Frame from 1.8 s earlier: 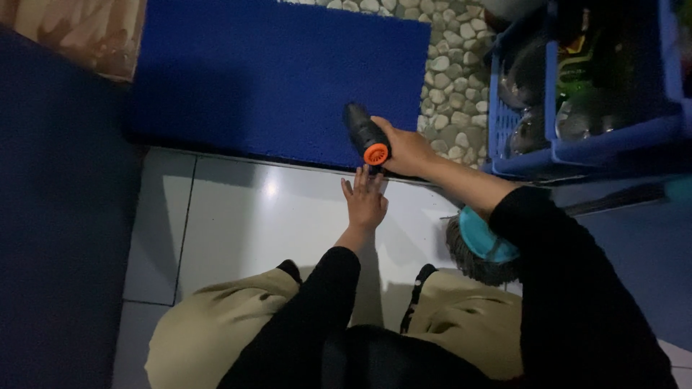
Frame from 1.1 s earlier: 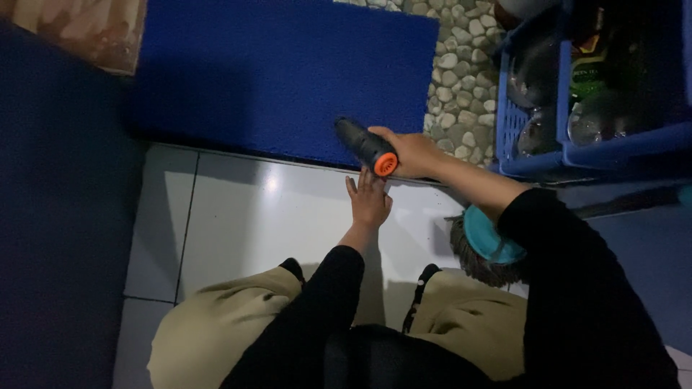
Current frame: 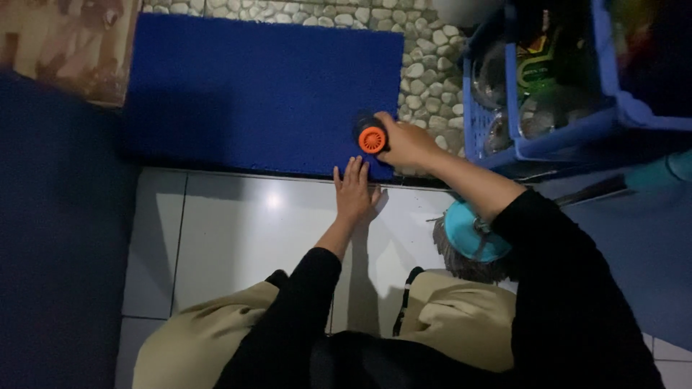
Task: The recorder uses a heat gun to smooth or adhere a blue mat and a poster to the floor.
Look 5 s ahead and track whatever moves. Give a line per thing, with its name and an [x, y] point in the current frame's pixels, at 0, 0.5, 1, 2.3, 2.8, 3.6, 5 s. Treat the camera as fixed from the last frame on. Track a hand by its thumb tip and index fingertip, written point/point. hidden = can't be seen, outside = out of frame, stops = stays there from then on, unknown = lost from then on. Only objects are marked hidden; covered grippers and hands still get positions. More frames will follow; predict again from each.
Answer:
black and orange handheld vacuum (heat-gun shaped): [370, 133] [380, 126] [367, 123] [302, 138] [305, 130] [306, 108] [277, 127]
left hand: [378, 188]/[365, 162] [353, 173]/[353, 153] [331, 178]/[339, 154] [305, 174]/[309, 148] [299, 173]/[304, 153] [290, 165]/[284, 128] [287, 168]/[278, 142]
right hand: [381, 158]/[379, 114] [389, 151]/[392, 104] [380, 151]/[379, 104] [302, 159]/[313, 125] [327, 146]/[309, 117] [320, 134]/[310, 91] [297, 141]/[281, 107]

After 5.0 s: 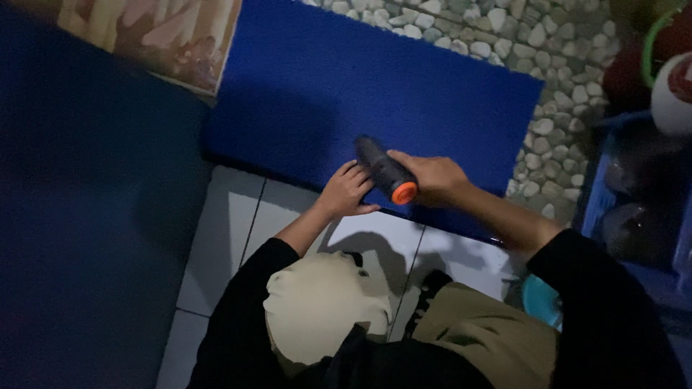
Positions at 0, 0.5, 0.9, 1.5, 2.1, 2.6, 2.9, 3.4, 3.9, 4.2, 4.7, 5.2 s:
black and orange handheld vacuum (heat-gun shaped): [386, 171] [364, 154] [351, 148] [375, 141] [424, 136] [450, 154] [461, 156] [490, 153] [482, 163] [498, 150] [496, 148] [504, 143]
left hand: [377, 207]/[374, 177] [345, 179]/[337, 161] [341, 178]/[335, 160] [338, 176]/[336, 158] [381, 175]/[380, 141] [394, 180]/[394, 141] [414, 178]/[414, 135] [435, 184]/[447, 133] [436, 177]/[441, 134] [437, 181]/[453, 133] [435, 180]/[459, 129] [436, 177]/[463, 124]
right hand: [406, 192]/[394, 149] [382, 178]/[371, 134] [372, 170]/[355, 125] [388, 166]/[382, 119] [434, 164]/[435, 115] [459, 179]/[460, 135] [473, 182]/[474, 137] [491, 183]/[510, 139] [487, 191]/[498, 146] [496, 186]/[521, 136] [494, 183]/[517, 134] [497, 173]/[528, 132]

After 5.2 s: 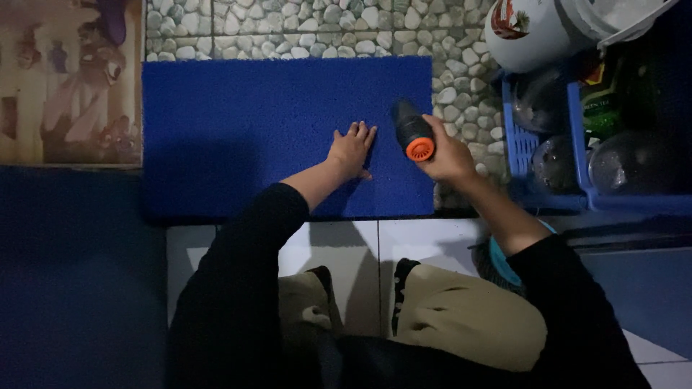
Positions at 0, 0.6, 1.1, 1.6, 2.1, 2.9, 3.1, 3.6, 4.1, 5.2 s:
black and orange handheld vacuum (heat-gun shaped): [412, 131] [387, 115] [354, 120] [324, 124] [310, 142] [258, 183] [254, 190] [222, 201] [179, 231] [226, 136]
left hand: [368, 181]/[374, 125] [367, 179]/[368, 134] [348, 194]/[354, 150] [335, 204]/[336, 158] [309, 215]/[304, 169] [264, 248]/[260, 203] [269, 236]/[253, 203] [265, 243]/[254, 219] [267, 243]/[261, 216] [269, 160]/[247, 132]
right hand: [416, 160]/[429, 114] [393, 145]/[402, 97] [366, 147]/[365, 97] [336, 148]/[331, 102] [324, 166]/[314, 123] [278, 202]/[254, 162] [272, 207]/[246, 170] [244, 216]/[215, 178] [203, 241]/[167, 211] [246, 161]/[229, 113]

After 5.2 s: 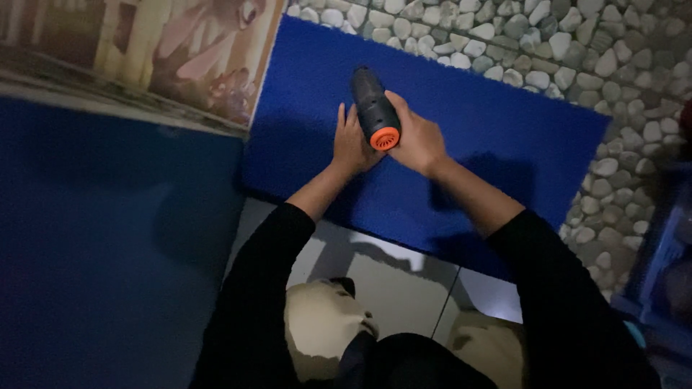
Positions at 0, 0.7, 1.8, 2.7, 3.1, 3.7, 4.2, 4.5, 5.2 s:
black and orange handheld vacuum (heat-gun shaped): [375, 110] [460, 88] [412, 47] [411, 34] [392, 32] [341, 17] outside outside outside
left hand: [394, 143]/[381, 106] [413, 140]/[393, 96] [414, 140]/[396, 106] [393, 91]/[356, 61] [396, 100]/[357, 64] [391, 107]/[365, 91] [393, 115]/[370, 96] [393, 108]/[365, 86] [402, 101]/[362, 71]
right hand: [382, 142]/[390, 89] [463, 117]/[477, 67] [399, 78]/[431, 33] [402, 69]/[431, 14] [394, 71]/[408, 10] [347, 47]/outside [336, 32]/outside [347, 30]/outside [362, 23]/outside

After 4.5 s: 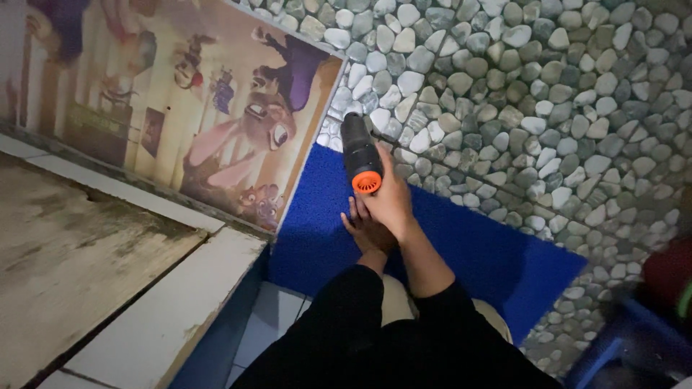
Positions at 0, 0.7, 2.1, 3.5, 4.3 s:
black and orange handheld vacuum (heat-gun shaped): [362, 156] [376, 151] [420, 167] [461, 190] [495, 191]
right hand: [357, 188]/[384, 142] [371, 182]/[397, 138] [412, 195]/[442, 152] [450, 225]/[487, 188] [473, 218]/[531, 194]

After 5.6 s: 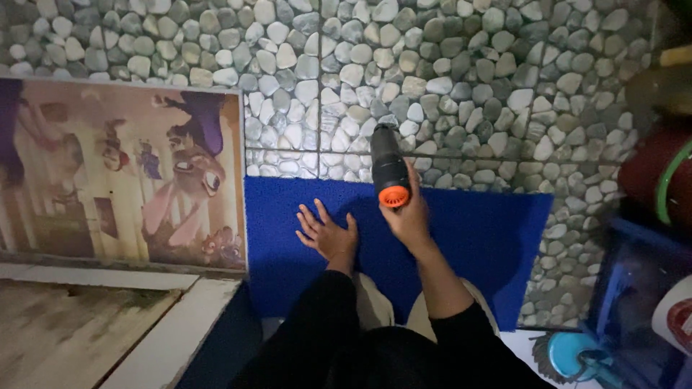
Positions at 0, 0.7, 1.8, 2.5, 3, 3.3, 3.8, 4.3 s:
black and orange handheld vacuum (heat-gun shaped): [389, 168] [382, 174] [317, 178] [283, 182] [272, 213] [261, 230] [247, 248] [248, 236]
left hand: [349, 214]/[315, 199] [349, 213]/[316, 198] [361, 216]/[323, 200] [367, 218]/[330, 203] [347, 219]/[328, 203] [294, 220]/[263, 218] [287, 214]/[259, 211] [289, 214]/[263, 210]
right hand: [382, 201]/[408, 161] [378, 210]/[400, 163] [329, 209]/[331, 161] [302, 210]/[291, 162] [291, 230]/[273, 193] [279, 244]/[261, 203] [268, 261]/[242, 227] [266, 262]/[247, 224]

